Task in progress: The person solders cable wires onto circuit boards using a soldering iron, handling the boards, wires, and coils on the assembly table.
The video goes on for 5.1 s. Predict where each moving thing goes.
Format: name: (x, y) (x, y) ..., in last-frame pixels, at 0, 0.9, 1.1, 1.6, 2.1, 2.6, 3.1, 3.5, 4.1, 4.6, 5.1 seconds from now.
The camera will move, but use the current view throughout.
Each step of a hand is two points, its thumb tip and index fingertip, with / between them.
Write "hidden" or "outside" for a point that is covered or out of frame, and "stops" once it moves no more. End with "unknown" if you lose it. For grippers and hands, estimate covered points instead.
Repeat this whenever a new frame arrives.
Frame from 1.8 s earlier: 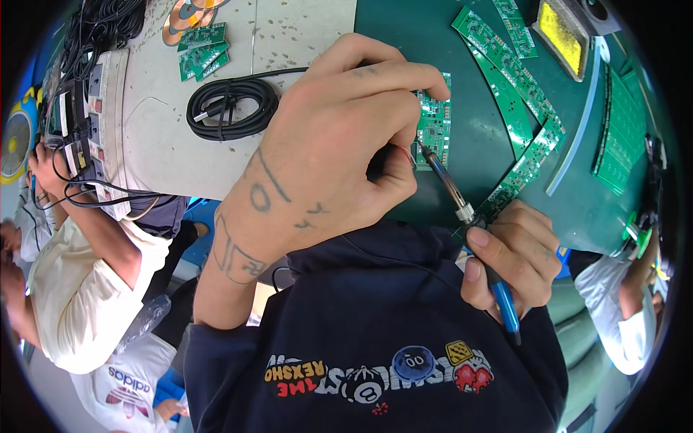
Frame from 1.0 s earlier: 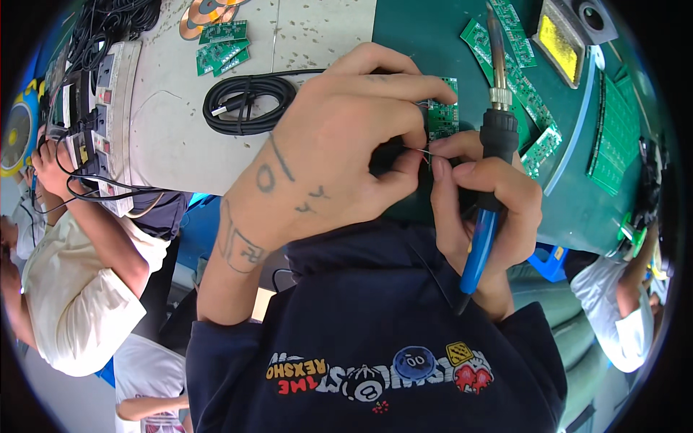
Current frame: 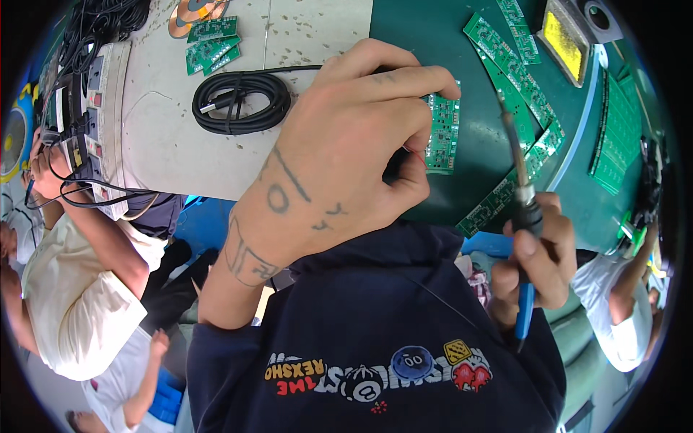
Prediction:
blue-handled soldering iron: (526, 216) (478, 241) (515, 232) (507, 156) (512, 154) (535, 161) (561, 225) (523, 218) (475, 245) (469, 242) (461, 245)
left hand: (399, 155)/(404, 154) (397, 154)/(403, 152) (398, 152)/(404, 150) (395, 161)/(405, 155) (401, 160)/(407, 157) (398, 158)/(404, 159) (398, 158)/(400, 161) (401, 151)/(397, 157) (391, 154)/(390, 158) (392, 155)/(387, 163) (389, 157)/(384, 162)
right hand: (487, 254)/(505, 233) (465, 271)/(472, 243) (484, 263)/(503, 235) (432, 176)/(454, 160) (437, 172)/(475, 172) (452, 168)/(487, 164) (534, 274)/(570, 226) (511, 267)/(523, 218) (468, 269)/(469, 240) (463, 264)/(460, 239) (449, 263)/(442, 243)

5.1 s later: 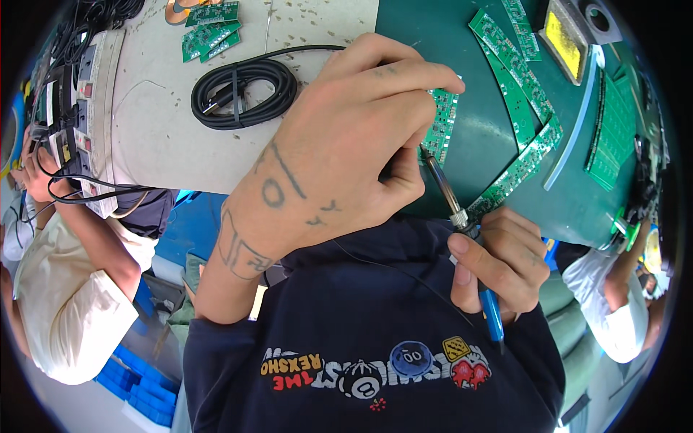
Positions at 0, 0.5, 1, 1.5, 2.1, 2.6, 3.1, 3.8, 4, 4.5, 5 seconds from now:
blue-handled soldering iron: (467, 238) (557, 178) (546, 153) (545, 156) (580, 181) (593, 159) (590, 161) (590, 166) (586, 168) (604, 171) (627, 187)
small green circuit board with wires: (442, 121) (441, 119) (442, 114) (459, 160) outside hidden hidden hidden hidden hidden hidden
coiled black USB cables: (244, 93) (244, 93) (244, 93) (283, 166) (310, 280) (368, 34) (352, 50) hidden hidden hidden hidden
left hand: (394, 150)/(393, 154) (399, 146)/(400, 149) (343, 206)/(328, 148) (307, 216)/(310, 149) (330, 277)/(362, 256) (340, 32)/(409, 0) outside unknown
right hand: (455, 257)/(448, 236) (553, 209)/(572, 163) (514, 159)/(548, 121) (518, 171)/(543, 132) (562, 168)/(585, 142) (581, 139)/(597, 120) (581, 140)/(601, 122) (576, 153)/(593, 136) (573, 160)/(587, 141) (590, 165)/(608, 152) (615, 172)/(636, 170)

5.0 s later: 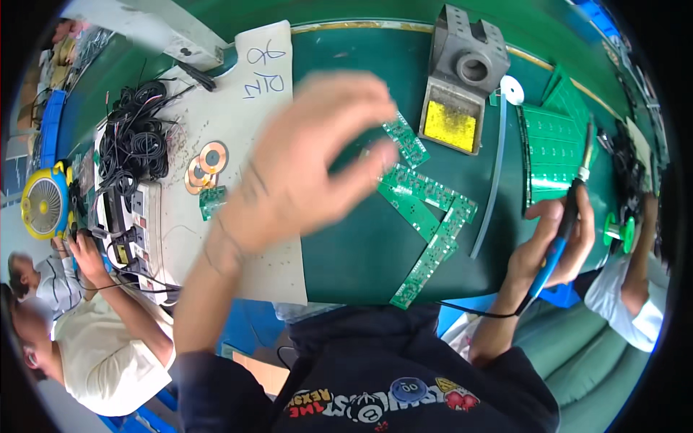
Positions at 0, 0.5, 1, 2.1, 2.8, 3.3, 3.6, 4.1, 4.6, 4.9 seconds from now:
blue-handled soldering iron: (571, 211) (553, 200) (554, 194) (531, 201) (529, 188) (543, 176) (541, 176) (545, 175) (546, 179) (543, 183)
long green circuit board strip: (434, 254) (434, 254) (452, 200) (330, 302) (387, 240) stops
long green circuit board strip: (424, 187) (424, 187) (399, 151) stops
plain green circuit board strip: (414, 212) (414, 212) (389, 189) (373, 188) stops
left hand: (375, 143)/(390, 103) (391, 281)/(397, 235) (399, 252)/(415, 202) (301, 325)/(298, 312) (340, 335)/(343, 327) outside outside outside outside outside
right hand: (553, 205)/(576, 188) (536, 189)/(553, 168) (536, 184)/(553, 163) (520, 192)/(533, 168) (517, 179)/(537, 155) (530, 164)/(541, 140) (530, 163)/(540, 139) (530, 160)/(541, 136) (532, 164)/(543, 140) (530, 166)/(544, 144)

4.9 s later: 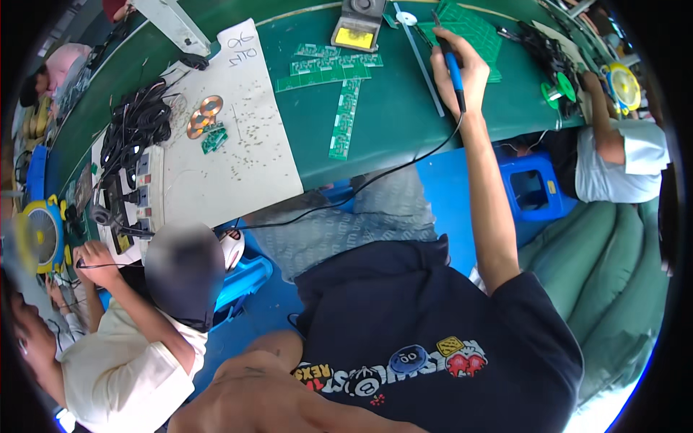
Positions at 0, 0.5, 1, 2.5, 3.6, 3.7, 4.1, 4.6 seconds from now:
blue-handled soldering iron: (450, 60) (453, 56) (455, 63) (455, 63) (444, 49) (447, 48) (450, 57) (446, 74)
left hand: outside outside (362, 423)/(366, 428) (444, 273)/(437, 272) (234, 312)/(222, 338) (233, 306)/(222, 334) (243, 253)/(231, 285) (272, 172)/(263, 188)
right hand: (435, 53)/(435, 34) (434, 49)/(434, 31) (439, 54)/(436, 37) (437, 58)/(435, 37) (426, 48)/(422, 31) (424, 45)/(421, 27) (430, 51)/(427, 33) (435, 68)/(429, 48)

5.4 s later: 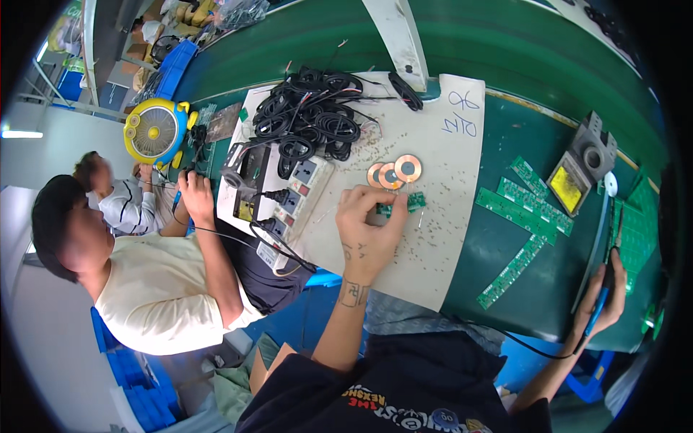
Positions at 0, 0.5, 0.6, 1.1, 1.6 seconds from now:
blue-handled soldering iron: (606, 281) (610, 274) (610, 277) (609, 284) (622, 290)
black cable with stripped wire ends: hidden hidden (344, 111) (337, 101) (451, 310)
left hand: (399, 203)/(391, 197) (378, 143)/(376, 129) (370, 129)/(371, 115) (344, 88)/(337, 75) (468, 272)/(471, 261)
right hand: (604, 268)/(614, 250) (606, 265)/(616, 246) (607, 267)/(619, 249) (606, 270)/(617, 253) (614, 279)/(629, 258)

